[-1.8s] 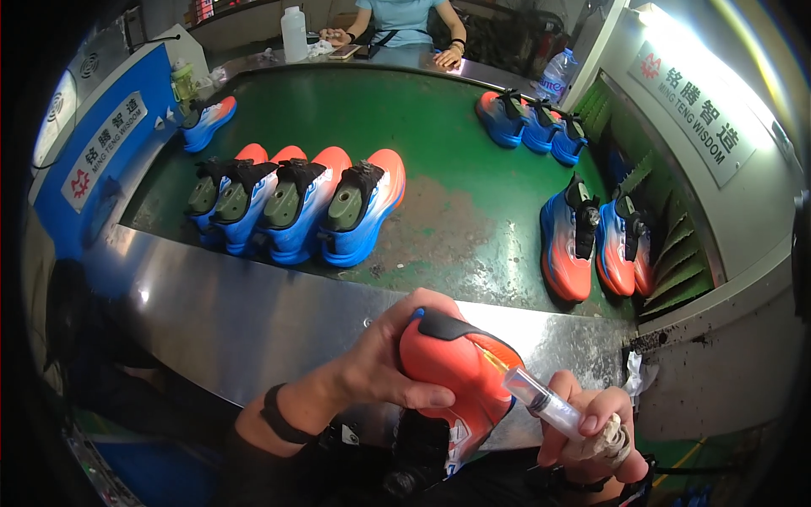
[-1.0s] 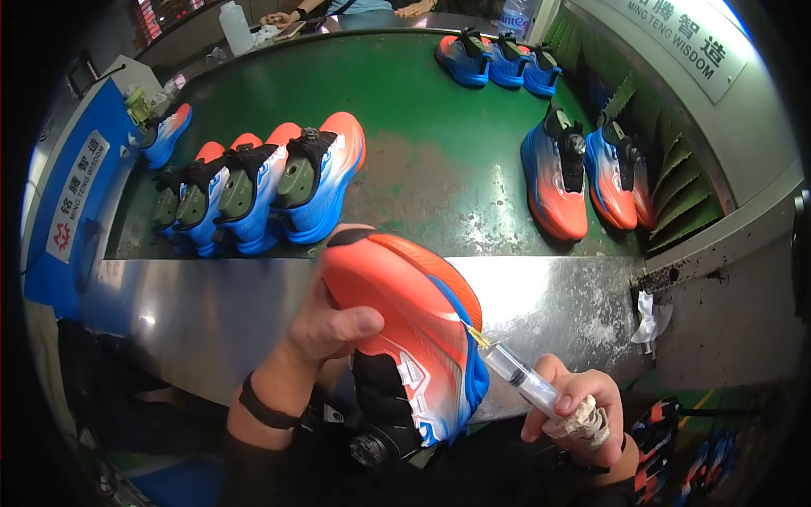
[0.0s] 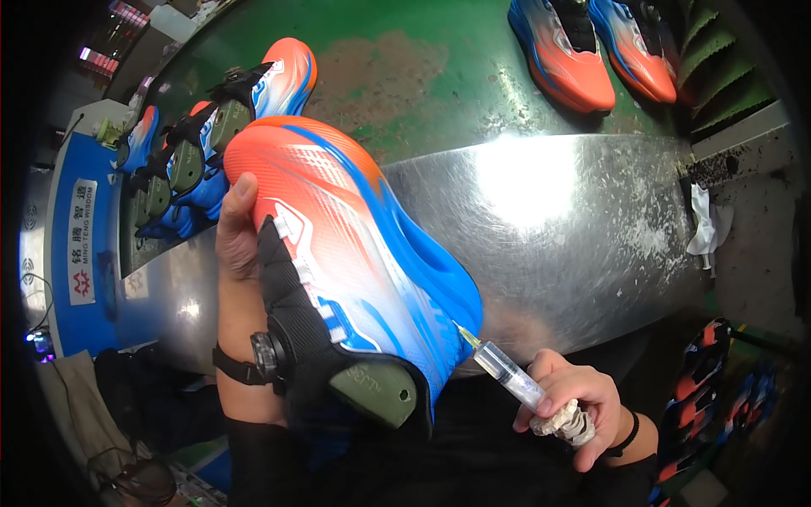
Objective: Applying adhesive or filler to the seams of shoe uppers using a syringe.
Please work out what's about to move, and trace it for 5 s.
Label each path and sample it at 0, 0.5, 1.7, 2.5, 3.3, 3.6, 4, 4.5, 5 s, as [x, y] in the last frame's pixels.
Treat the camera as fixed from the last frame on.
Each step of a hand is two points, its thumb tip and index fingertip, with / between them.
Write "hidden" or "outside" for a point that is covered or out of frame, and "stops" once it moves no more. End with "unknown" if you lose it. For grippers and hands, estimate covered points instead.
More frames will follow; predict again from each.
syringe with yellow needle: [517, 382] [499, 374] [442, 439] [567, 477] [559, 466] [545, 455] [530, 440] [621, 393] [641, 270]
orange and blue sneaker: [352, 273] [332, 287] [348, 318] [403, 324] [418, 306] [419, 299] [408, 294] [353, 338] [459, 66]
left hand: [234, 184]/[274, 154] [216, 258]/[241, 230] [343, 431]/[380, 365] [463, 396]/[498, 366] [488, 376]/[516, 349] [491, 371]/[528, 339] [477, 373]/[527, 344] [369, 435]/[402, 380] [426, 144]/[431, 121]
right hand: [583, 478]/[538, 415] [525, 477]/[505, 406] outside/[452, 484] outside outside/[534, 506] [497, 502]/[519, 483] [502, 469]/[501, 467] [558, 439]/[595, 419] [595, 318]/[637, 281]

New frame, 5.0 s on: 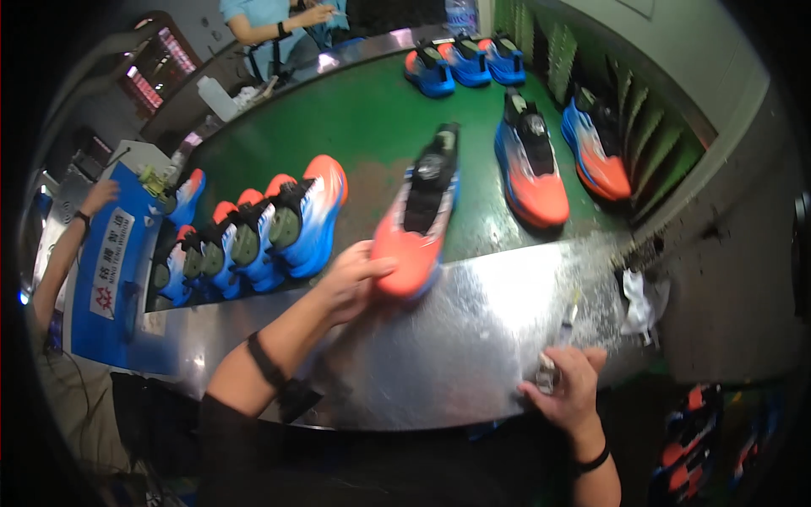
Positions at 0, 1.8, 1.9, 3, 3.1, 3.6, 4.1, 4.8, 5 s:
syringe with yellow needle: [559, 346] [573, 364] [568, 369] [506, 377] [467, 381] [363, 383] [353, 385] [395, 382] [407, 384]
orange and blue sneaker: [419, 215] [513, 176] stops
orange and blue sneaker: [309, 215] [370, 303] [365, 302] [384, 331] [375, 336] [361, 365] [359, 367] [353, 349] [349, 343]
left hand: [396, 266]/[406, 248] [302, 304]/[308, 297] [299, 283]/[305, 269] [343, 311]/[355, 253] [332, 326]/[345, 262] [329, 382]/[332, 301] [328, 386]/[331, 305] [315, 347]/[321, 273] [305, 328]/[325, 271]
right hand: [525, 385]/[549, 353] [529, 401]/[566, 354] [532, 403]/[571, 354] [512, 480]/[528, 390] [505, 490]/[493, 404] [423, 497]/[370, 411] [399, 502]/[363, 418] [448, 484]/[411, 408] [454, 478]/[424, 406]

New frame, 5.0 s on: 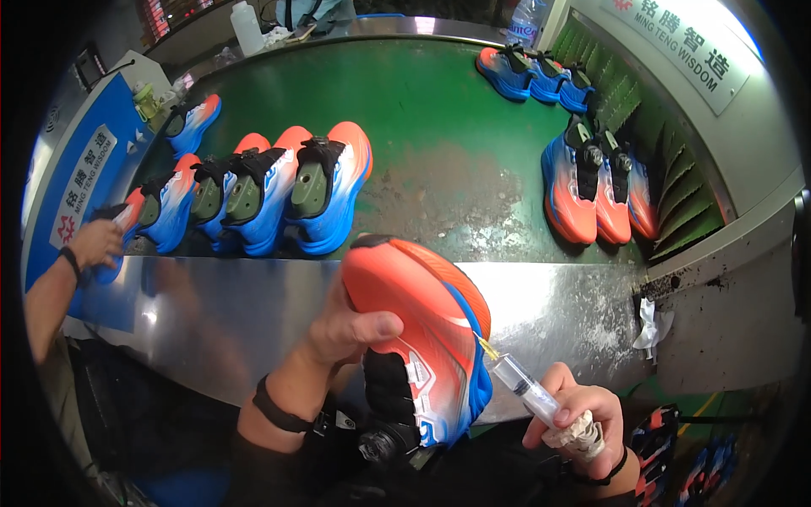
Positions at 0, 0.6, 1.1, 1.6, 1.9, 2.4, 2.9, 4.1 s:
syringe with yellow needle: [535, 397] [511, 418] [509, 431] [493, 426] [476, 415] [473, 418] [473, 468] [564, 484]
orange and blue sneaker: [418, 345] [456, 317] [419, 343] [366, 358] [356, 362] [391, 371] [402, 383] [494, 387]
left hand: [402, 330]/[409, 252] [363, 268]/[397, 243] [317, 254]/[344, 241] [262, 307]/[280, 291] [251, 358]/[257, 342] [315, 447]/[329, 406] [363, 479]/[390, 424] [498, 428]/[516, 412]
right hand: [608, 476]/[556, 417] [578, 486]/[528, 441] [556, 493]/[522, 452] [509, 492]/[498, 444] [483, 486]/[481, 437] [477, 489]/[476, 438] outside/[482, 492] outside

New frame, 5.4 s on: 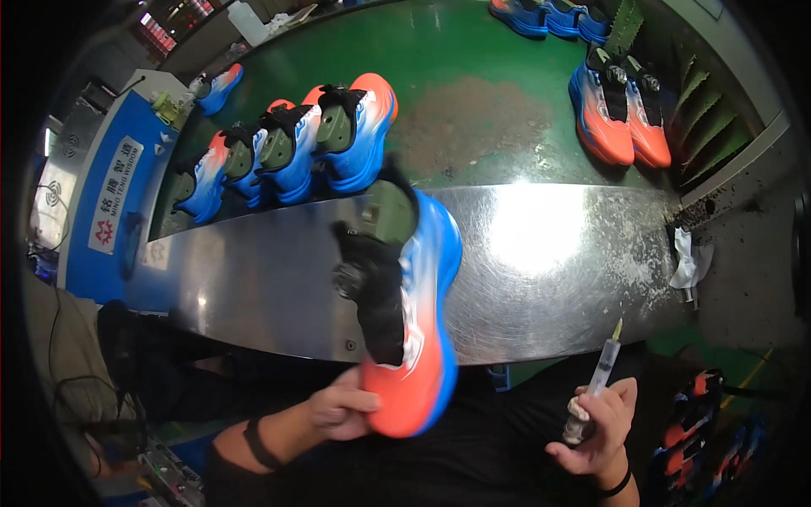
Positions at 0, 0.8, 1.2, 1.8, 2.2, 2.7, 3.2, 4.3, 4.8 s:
syringe with yellow needle: [598, 380] [630, 340] [650, 306] [653, 332] [621, 339] [612, 341] [588, 323] [423, 262] [465, 280]
orange and blue sneaker: [403, 304] [560, 98] [571, 106] stops
orange and blue sneaker: [356, 133] [356, 133] [356, 133] [382, 126] [455, 228] [450, 237] [413, 254] [403, 284] [398, 278]
left hand: [379, 406]/[412, 354] [540, 116]/[541, 137] [364, 161]/[386, 179] [341, 149]/[351, 168] [485, 329]/[494, 346] [417, 159]/[406, 159] [379, 223]/[394, 161] [373, 300]/[371, 197] [356, 274]/[367, 186]
right hand: [543, 445]/[581, 400] [621, 371]/[622, 355] [646, 335]/[648, 318] [649, 368]/[647, 350] [595, 402]/[607, 354] [598, 413]/[609, 352] [588, 459]/[602, 338] [584, 406]/[454, 296] [591, 413]/[499, 319]

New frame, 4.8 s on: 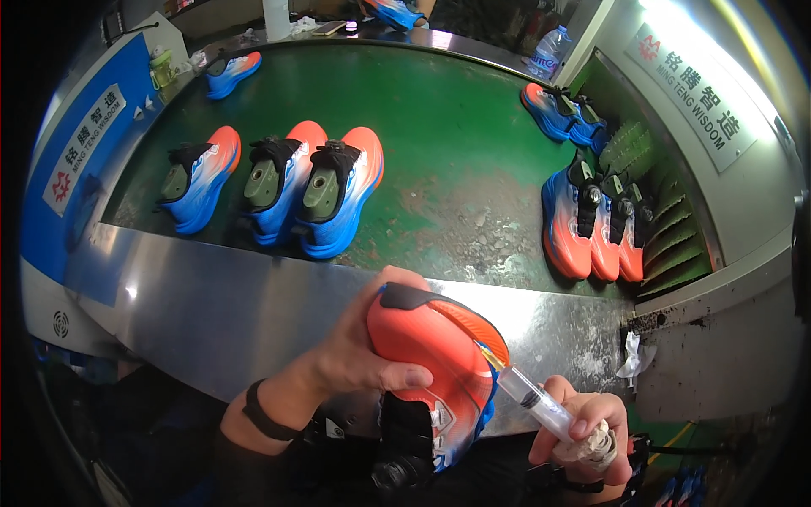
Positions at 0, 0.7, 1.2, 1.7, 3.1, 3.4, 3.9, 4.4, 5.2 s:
syringe with yellow needle: [545, 408] [519, 424] [510, 439] [500, 437] [481, 481] outside [539, 506] [526, 499] [511, 491]
orange and blue sneaker: [433, 380] [415, 351] [402, 346] [354, 370] [393, 383] [407, 386] [437, 386] [443, 378] [439, 359]
left hand: [426, 389]/[424, 291] [398, 323]/[405, 264] [376, 272]/[386, 242] [285, 290]/[297, 272] [365, 475]/[398, 435] [421, 465]/[449, 443] [463, 447]/[486, 431] [486, 430]/[505, 415] [483, 426]/[505, 417]
right hand: [630, 474]/[571, 434] [588, 473]/[534, 444] [573, 485]/[524, 456] [543, 494]/[509, 457] outside/[490, 504] outside outside outside outside

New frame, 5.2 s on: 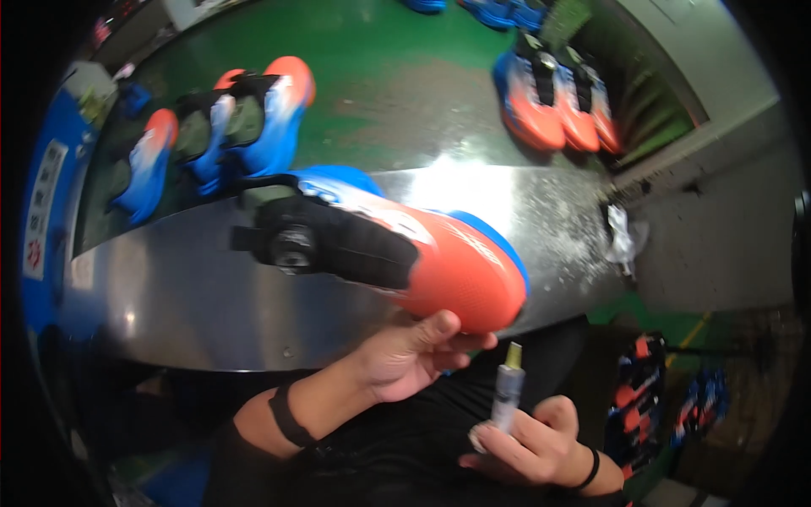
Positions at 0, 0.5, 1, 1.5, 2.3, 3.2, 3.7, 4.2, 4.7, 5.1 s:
syringe with yellow needle: [504, 403] [565, 279] [561, 274] [565, 269] [583, 298] [570, 310] [561, 304] [489, 278] [476, 273] [497, 272]
orange and blue sneaker: [387, 247] [352, 281] [471, 89] [503, 100] stops
orange and blue sneaker: [269, 117] [269, 117] [269, 117] [269, 117] [315, 173] [349, 215] [379, 249] [396, 282] [396, 282] [389, 271]
left hand: [443, 316]/[477, 306] [299, 379]/[312, 321] [452, 112]/[453, 118] [275, 154]/[294, 181] [282, 195]/[290, 234] [353, 150]/[368, 154] [344, 213]/[365, 148] [366, 308]/[359, 187] [370, 304]/[357, 188] [355, 282]/[351, 172]
right hand: [478, 454]/[491, 432] [529, 318]/[561, 280] [526, 318]/[559, 272] [530, 312]/[561, 273] [553, 335]/[580, 300] [549, 353]/[563, 306] [602, 428]/[582, 324] [666, 384]/[554, 306] [651, 392]/[533, 312] [653, 376]/[544, 305]

